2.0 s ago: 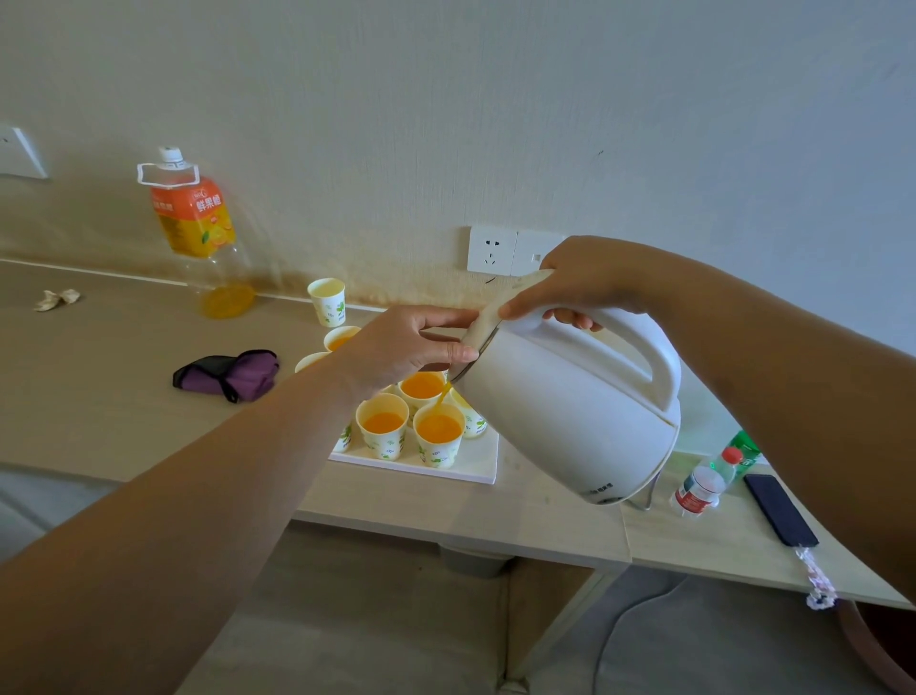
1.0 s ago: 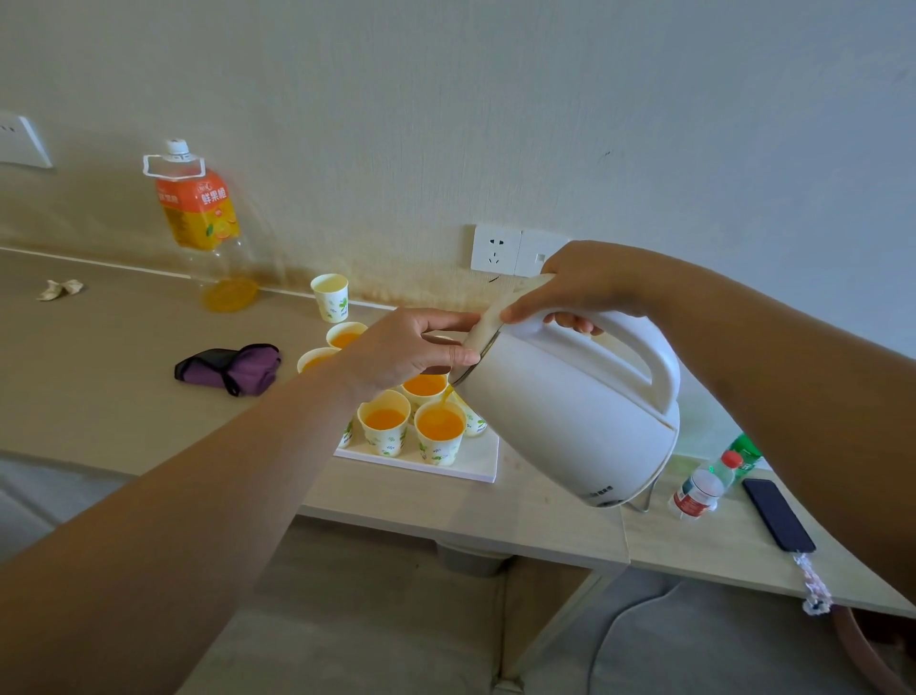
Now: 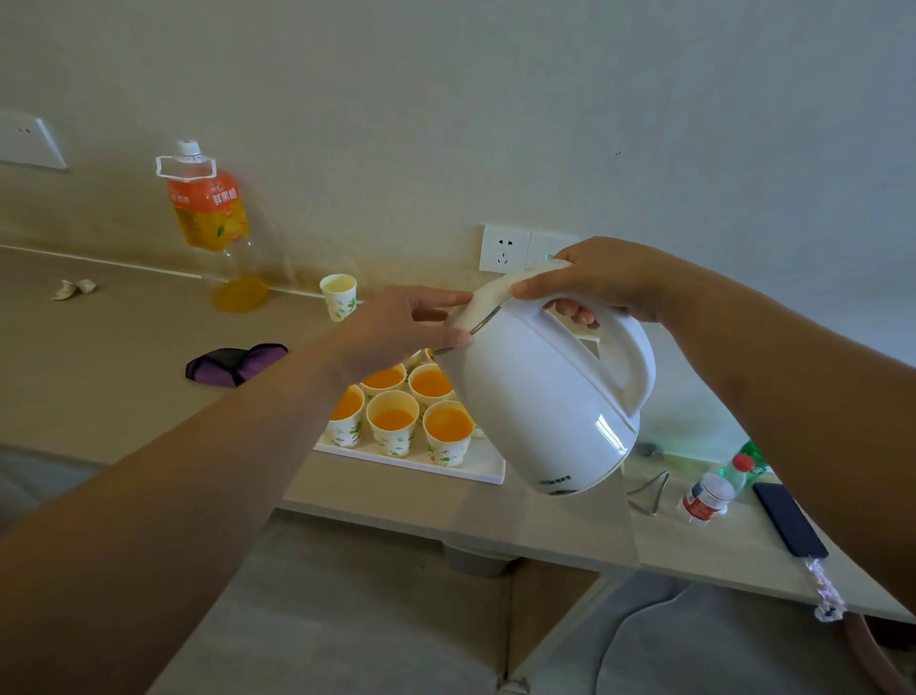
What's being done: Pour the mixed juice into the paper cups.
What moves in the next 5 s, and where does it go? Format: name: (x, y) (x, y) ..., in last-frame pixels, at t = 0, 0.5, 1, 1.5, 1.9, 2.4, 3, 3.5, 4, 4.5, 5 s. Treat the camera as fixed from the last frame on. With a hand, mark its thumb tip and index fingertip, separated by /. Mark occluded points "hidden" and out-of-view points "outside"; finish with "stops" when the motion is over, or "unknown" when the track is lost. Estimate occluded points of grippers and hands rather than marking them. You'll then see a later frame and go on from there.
white electric kettle: (541, 387) (506, 387) (496, 393) (497, 396) (501, 391) (505, 389) (502, 384) (501, 382) (499, 380) stops
left hand: (471, 336)/(478, 295) (425, 346)/(436, 308) (408, 358)/(422, 323) (409, 361)/(420, 326) (411, 356)/(424, 322) (415, 354)/(428, 318) (411, 350)/(424, 314) (408, 349)/(422, 312) (407, 346)/(422, 309) (405, 344)/(419, 306) (400, 349)/(414, 313)
right hand: (509, 292)/(549, 304) (450, 295)/(496, 305) (427, 302)/(472, 314) (424, 308)/(472, 321) (427, 302)/(473, 314) (429, 298)/(473, 312) (424, 294)/(469, 307) (421, 294)/(466, 306) (419, 290)/(464, 302) (418, 287)/(459, 299) (412, 293)/(459, 305)

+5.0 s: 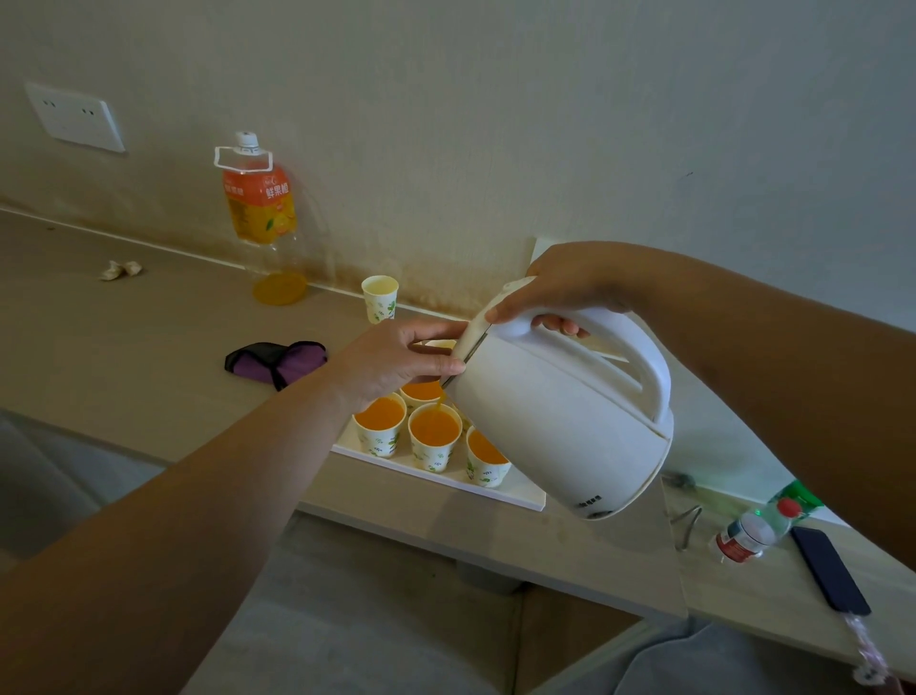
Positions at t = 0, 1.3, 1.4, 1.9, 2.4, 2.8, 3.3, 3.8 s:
white electric kettle: (560, 410) (653, 403) (663, 406) (672, 420) (676, 415) (674, 409) stops
left hand: (462, 367)/(478, 330) (580, 340)/(589, 304) (587, 347)/(599, 312) (589, 367)/(591, 334) (590, 366)/(595, 335) (585, 358)/(589, 327) (582, 353)/(584, 323) (581, 352)/(580, 323)
right hand: (484, 311)/(527, 326) (625, 304)/(663, 317) (631, 310)/(671, 322) (621, 328)/(664, 337) (613, 327)/(652, 335) (609, 318)/(652, 326) (603, 313)/(647, 320) (596, 311)/(643, 321)

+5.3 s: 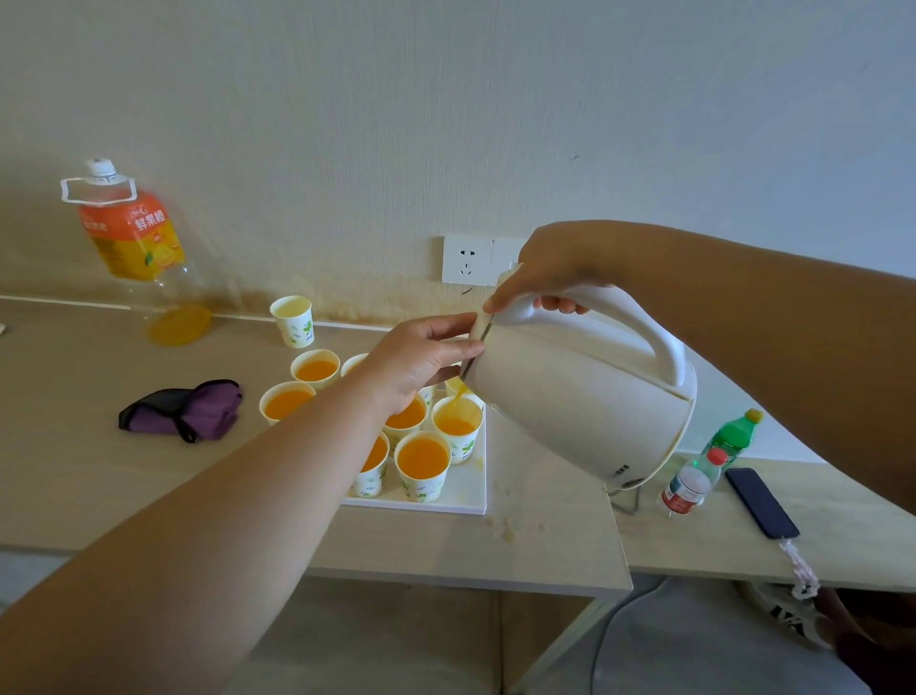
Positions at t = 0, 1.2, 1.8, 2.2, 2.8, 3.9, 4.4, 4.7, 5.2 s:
white electric kettle: (580, 387) (584, 380) (589, 378) (588, 377) (583, 382) (542, 354) (557, 348) stops
left hand: (480, 348)/(480, 319) (481, 343)/(485, 312) (485, 338)/(487, 307) (487, 337)/(490, 305) (482, 345)/(484, 315) (479, 313)/(483, 286) (481, 321)/(476, 299) (480, 325)/(473, 305) (478, 325)/(473, 307)
right hand: (485, 307)/(536, 307) (482, 301)/(535, 301) (484, 297)/(539, 295) (486, 297)/(540, 296) (484, 305)/(533, 303) (496, 261)/(540, 278) (488, 271)/(526, 280) (487, 277)/(524, 287) (480, 278)/(523, 286)

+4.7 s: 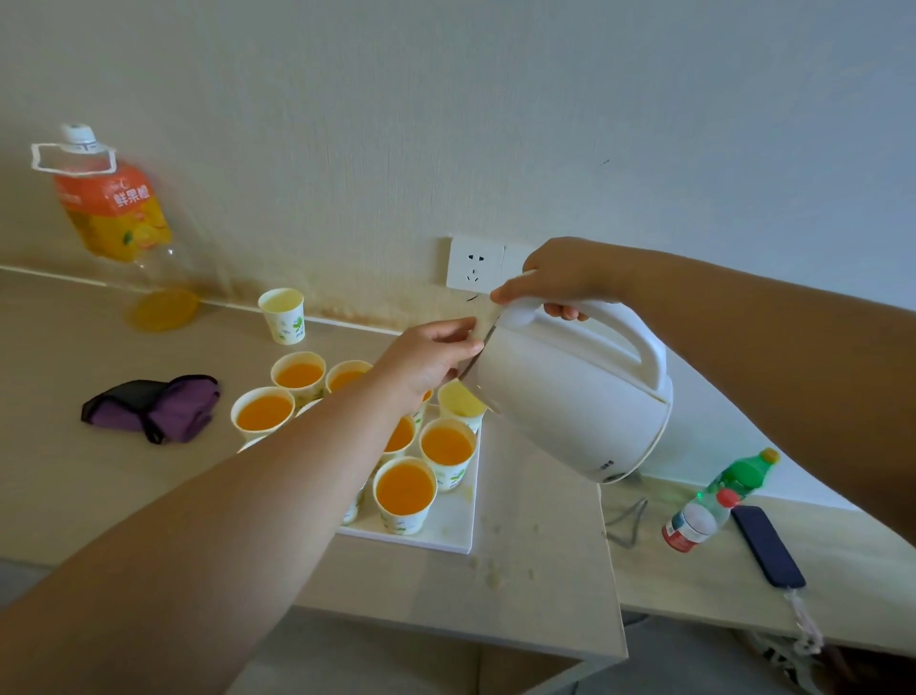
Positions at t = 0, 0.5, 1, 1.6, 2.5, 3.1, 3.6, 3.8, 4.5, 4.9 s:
white electric kettle: (568, 387) (567, 390) (573, 383) (576, 378) (580, 370) (580, 372) (579, 368) (579, 366) (575, 362) (571, 357)
left hand: (480, 347)/(475, 321) (478, 347)/(474, 324) (479, 340)/(476, 320) (479, 337)/(479, 318) (481, 332)/(487, 311) (479, 335)/(487, 313) (475, 332)/(483, 310) (475, 331)/(484, 309) (473, 328)/(482, 309) (468, 328)/(476, 307)
right hand: (492, 295)/(534, 308) (485, 295)/(533, 308) (484, 290)/(533, 300) (480, 289)/(528, 295) (479, 283)/(526, 286) (475, 286)/(524, 293) (470, 284)/(517, 288) (469, 281)/(519, 284) (465, 283)/(514, 281) (460, 280)/(506, 279)

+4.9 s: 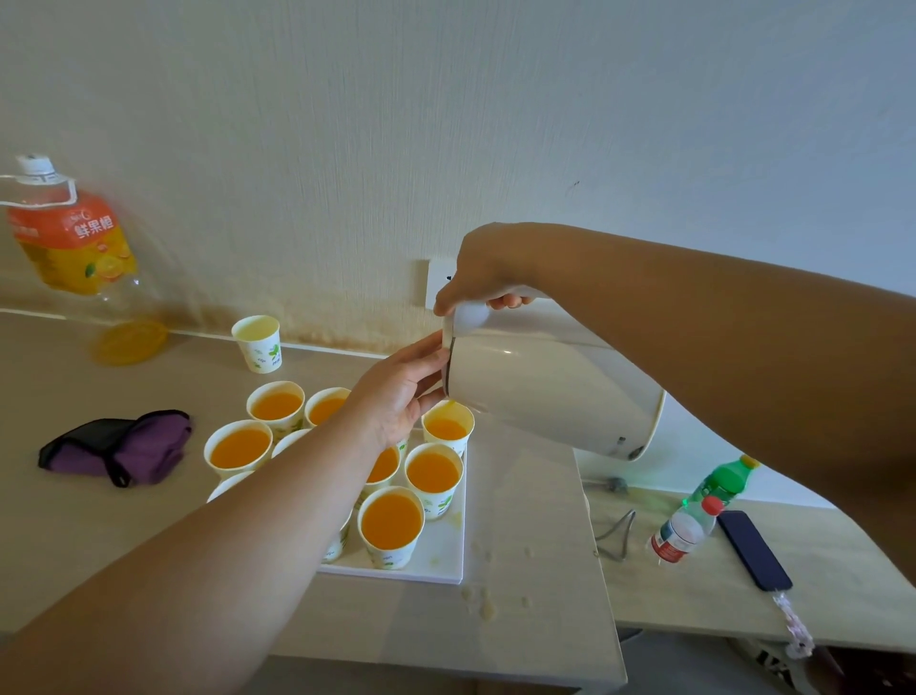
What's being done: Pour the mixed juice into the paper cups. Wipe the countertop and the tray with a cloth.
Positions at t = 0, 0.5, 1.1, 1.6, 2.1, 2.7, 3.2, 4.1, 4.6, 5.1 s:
white electric kettle: (554, 378) (550, 370) (551, 368) (550, 364) (545, 363) (540, 369) (536, 379) (508, 388) (346, 339) (149, 418)
left hand: (449, 352)/(457, 331) (447, 343)/(457, 326) (448, 341)/(458, 321) (445, 343)/(455, 325) (439, 347)/(449, 328) (436, 353)/(446, 333) (434, 360)/(443, 342) (421, 298)/(427, 279) (333, 213)/(370, 252) (79, 258)/(98, 302)
right hand: (440, 305)/(486, 303) (439, 302)/(479, 293) (436, 297)/(478, 289) (434, 299)/(471, 288) (425, 302)/(460, 288) (421, 309)/(461, 296) (421, 318)/(462, 310) (454, 288)/(496, 300) (327, 180)/(362, 229) (46, 402)/(29, 362)

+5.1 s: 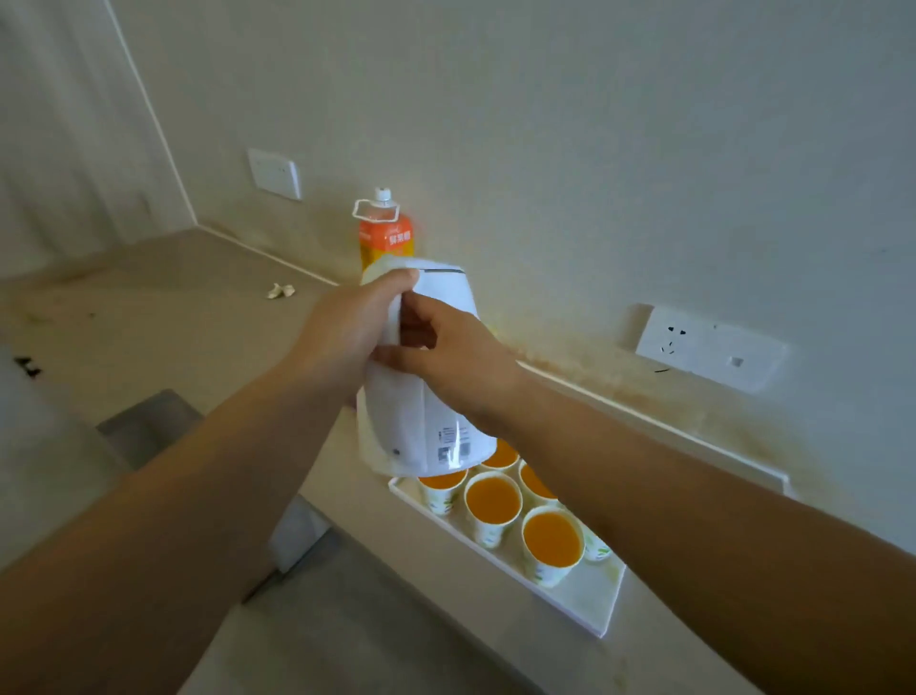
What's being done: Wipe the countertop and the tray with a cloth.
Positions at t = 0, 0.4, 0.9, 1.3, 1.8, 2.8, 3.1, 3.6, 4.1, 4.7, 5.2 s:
white electric kettle: (422, 380) (296, 386) (221, 327) (237, 327) (251, 335) (252, 302) (254, 301) (270, 296) (263, 288) (268, 298) (299, 301)
purple and black cloth: (382, 394) (382, 394) (382, 394) (334, 363) (312, 333) (284, 274) (281, 262) (279, 287) (294, 286) (296, 293) (303, 262)
left hand: (417, 266)/(418, 295) (293, 311)/(284, 339) (207, 285)/(188, 308) (219, 299)/(211, 316) (216, 305)/(207, 329) (183, 262)/(208, 290) (193, 250)/(204, 268) (212, 253)/(211, 267) (197, 258)/(209, 273) (206, 243)/(207, 257) (254, 277)/(253, 288)
right hand: (380, 351)/(377, 324) (387, 362)/(380, 352) (337, 405)/(362, 375) (349, 411)/(354, 383) (358, 349)/(367, 343) (349, 270)/(329, 285) (349, 261)/(315, 265) (336, 291)/(354, 282) (360, 282)/(339, 283) (354, 304)/(325, 309) (340, 296)/(374, 278)

